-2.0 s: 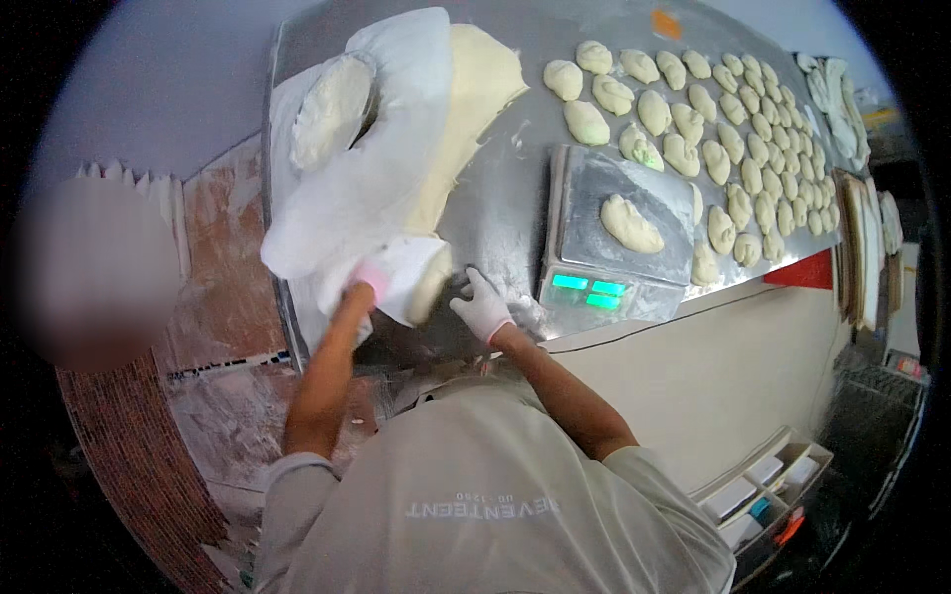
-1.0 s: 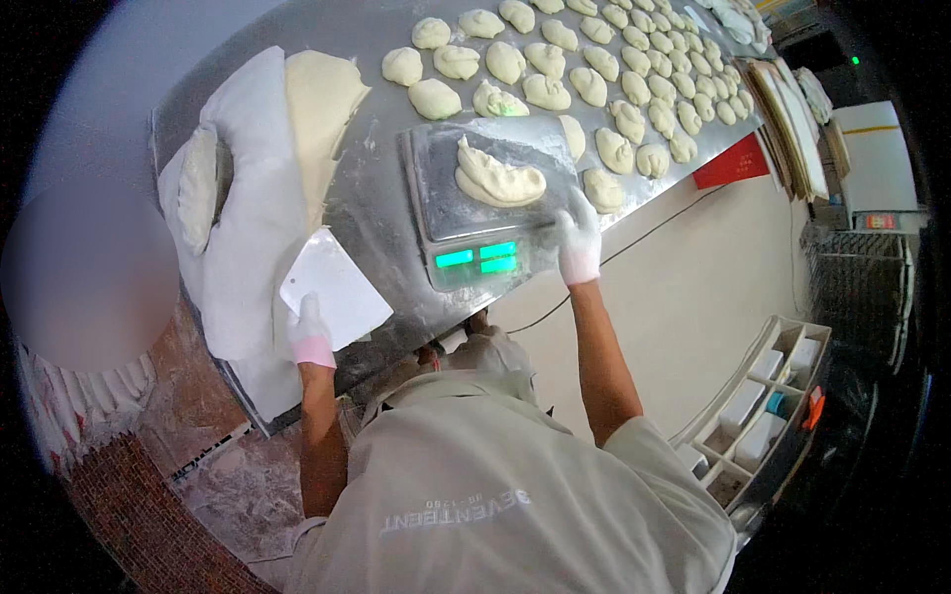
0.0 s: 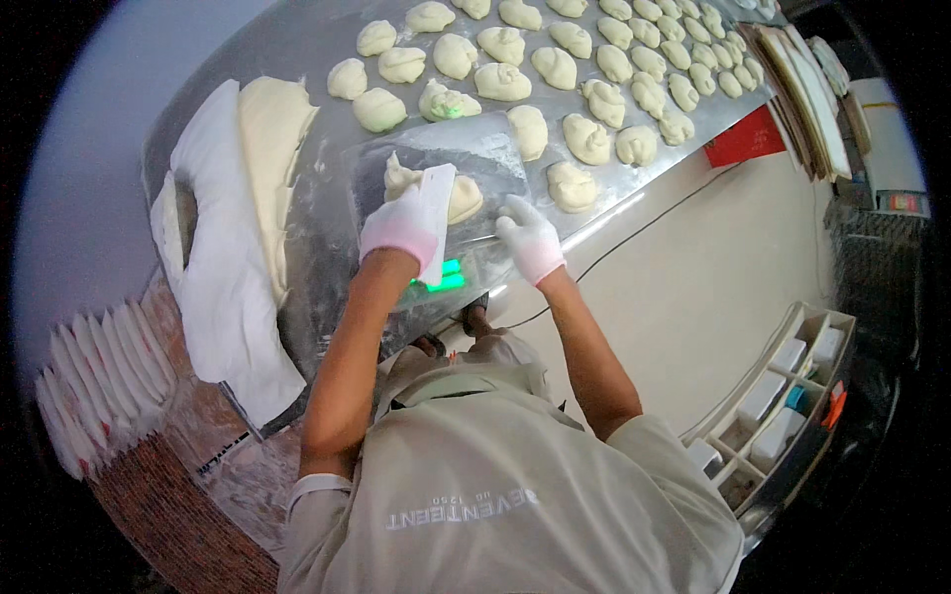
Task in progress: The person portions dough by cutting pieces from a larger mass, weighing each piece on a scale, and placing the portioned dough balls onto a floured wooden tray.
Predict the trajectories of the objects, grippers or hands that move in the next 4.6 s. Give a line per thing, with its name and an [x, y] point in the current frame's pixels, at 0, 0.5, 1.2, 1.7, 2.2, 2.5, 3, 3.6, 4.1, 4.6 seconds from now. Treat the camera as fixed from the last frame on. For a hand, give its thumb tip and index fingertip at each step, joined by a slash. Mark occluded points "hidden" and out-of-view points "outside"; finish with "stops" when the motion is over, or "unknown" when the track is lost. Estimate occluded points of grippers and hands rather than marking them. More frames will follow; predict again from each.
white plastic dough scraper: [435, 215] [339, 274] [333, 349] [419, 237] [437, 280] [290, 344] [310, 322] [496, 206] [318, 281] [341, 293]
folded dough portion: [428, 190] [428, 190] [428, 190] [428, 190] [428, 190] [428, 190] [428, 190] [526, 214] [562, 189] [574, 180]
small dough scrap: [468, 196] [456, 252] [337, 329] stops
left hand: [411, 202]/[395, 199] [297, 281]/[299, 268] [294, 356]/[296, 347] [375, 259]/[370, 257] [395, 273]/[396, 262] [262, 344]/[263, 338] [267, 324]/[271, 315] [453, 224]/[452, 214] [269, 272]/[263, 262] [290, 298]/[295, 288]
right hand: [483, 221]/[486, 201] [437, 260]/[423, 245] [374, 342]/[367, 327] [452, 265]/[445, 258] [460, 255]/[452, 259] [368, 321]/[358, 301] [390, 300]/[390, 261] [494, 210]/[504, 189] [573, 172]/[538, 148] [569, 164]/[561, 149]

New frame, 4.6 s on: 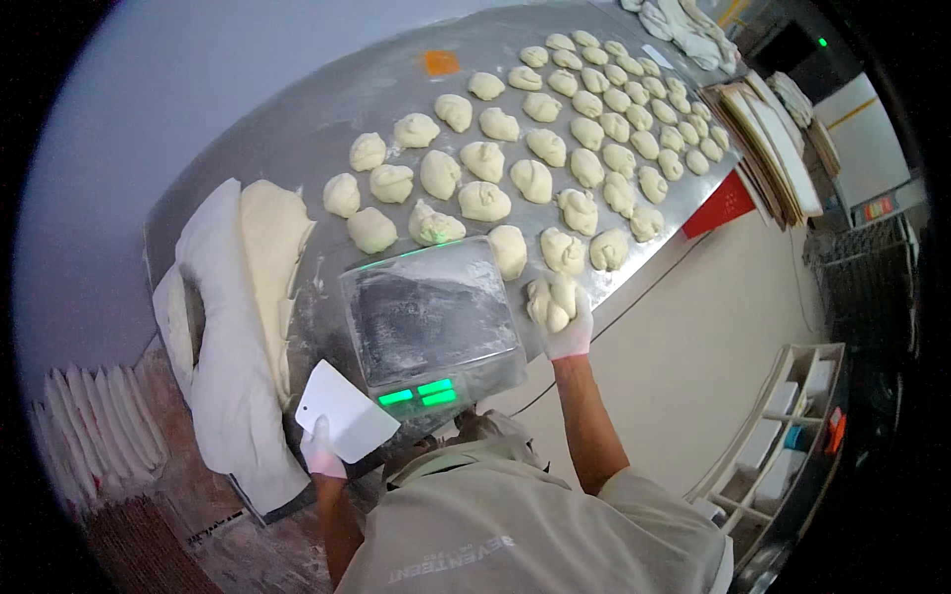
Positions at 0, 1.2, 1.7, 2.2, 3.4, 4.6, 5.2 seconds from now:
white plastic dough scraper: [346, 411] [329, 443] [349, 376] [314, 456] [215, 434] [264, 438] [177, 347]
folded dough portion: [551, 301] [325, 254] stops
small dough scrap: [343, 439] [343, 439] [343, 439] [343, 439] [280, 316] hidden hidden
digital kitchen scale: [432, 324] [420, 317] [419, 324] [404, 324] stops
left hand: [300, 416]/[303, 404] [298, 458]/[300, 452] [334, 377]/[332, 373] [288, 457]/[295, 456] [191, 440]/[196, 437] [226, 446]/[231, 435] [151, 380]/[160, 367]
right hand: [545, 288]/[538, 273] [459, 244]/[460, 223] [483, 308]/[481, 301] [432, 397]/[432, 373] [281, 337]/[280, 317] [284, 327]/[285, 323] [299, 324]/[295, 327]

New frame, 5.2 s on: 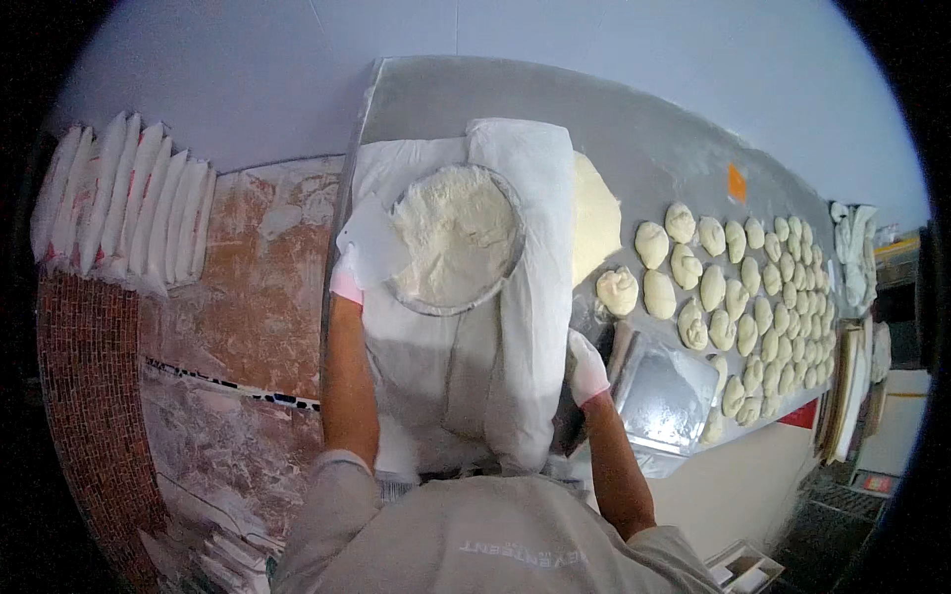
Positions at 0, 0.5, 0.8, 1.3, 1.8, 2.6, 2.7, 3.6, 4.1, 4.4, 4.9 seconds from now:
white plastic dough scraper: [371, 242] [383, 192] [337, 208] [312, 275] [309, 343] [429, 342] [481, 373] [721, 489] [768, 461] [787, 430] [803, 408]
metal bowl of flour: [452, 239] [452, 239] [452, 239] [452, 239] [452, 239] [460, 256] [493, 267] [751, 470] [785, 468] [796, 439] [809, 395]
large white cloth: [475, 319] [475, 319] [475, 319] [515, 312] [623, 300] stops
left hand: [308, 249]/[324, 242] [326, 200]/[343, 193] [302, 205]/[318, 195] [269, 270]/[287, 259] [293, 338]/[300, 321] [436, 294]/[425, 277] [457, 323]/[444, 305] [740, 466]/[741, 456] [778, 449]/[778, 446] [798, 405]/[791, 413] [804, 392]/[800, 394]
right hand: [551, 338]/[535, 332] [561, 327]/[543, 318] [557, 301]/[569, 281] [568, 240]/[574, 241] [604, 341]/[613, 319] [643, 491]/[647, 481] [647, 493]/[650, 483] [737, 500]/[734, 488] [771, 488]/[769, 481] [784, 463]/[783, 457] [804, 417]/[801, 412]

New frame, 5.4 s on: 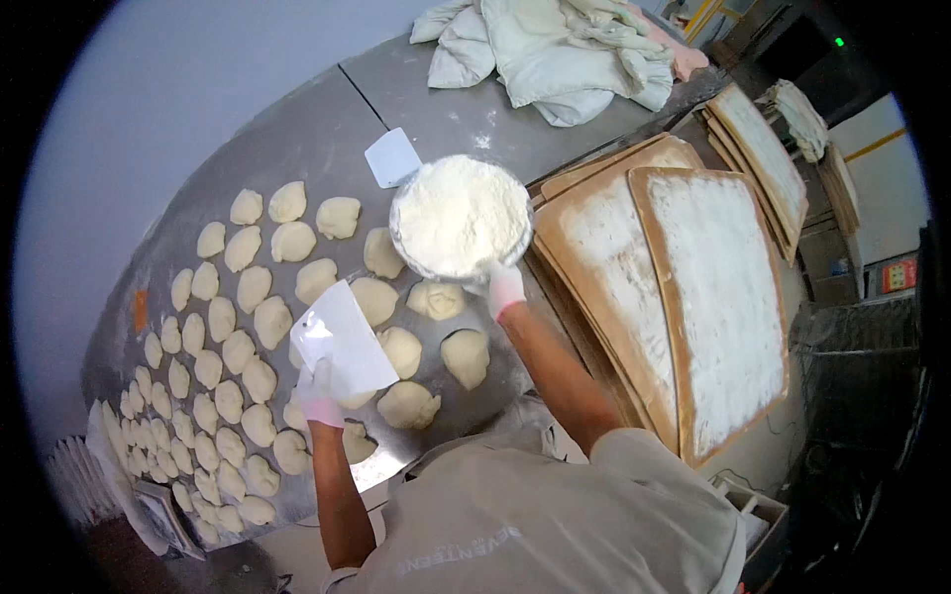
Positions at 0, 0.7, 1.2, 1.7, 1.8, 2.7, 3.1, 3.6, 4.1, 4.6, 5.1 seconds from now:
white plastic dough scraper: [342, 343] [401, 164] [403, 199] [650, 210] [637, 213] [546, 266] [407, 332] [375, 355] [438, 334] [619, 294] [707, 295]
metal bowl of flour: [461, 218] [447, 199] [429, 186] stops
floured wooden board: [713, 304] [713, 304] [713, 304] [711, 322] [705, 319] [663, 300] stops
left hand: [304, 356]/[303, 344] [360, 177]/[354, 177] [410, 180]/[411, 180] [633, 170]/[624, 174] [630, 176]/[620, 179] [500, 253]/[500, 247] [360, 338]/[368, 335] [328, 353]/[336, 349] [405, 325]/[403, 323] [596, 325]/[593, 298] [571, 299]/[576, 275]
right hand: [464, 268]/[458, 267] [454, 218]/[457, 212] [523, 251]/[523, 236] [703, 442]/[708, 446] [697, 453]/[702, 458] [697, 435]/[703, 436] [555, 248]/[558, 229] [406, 193]/[411, 184] [580, 234]/[586, 214] [599, 304]/[591, 297] [706, 296]/[699, 299]

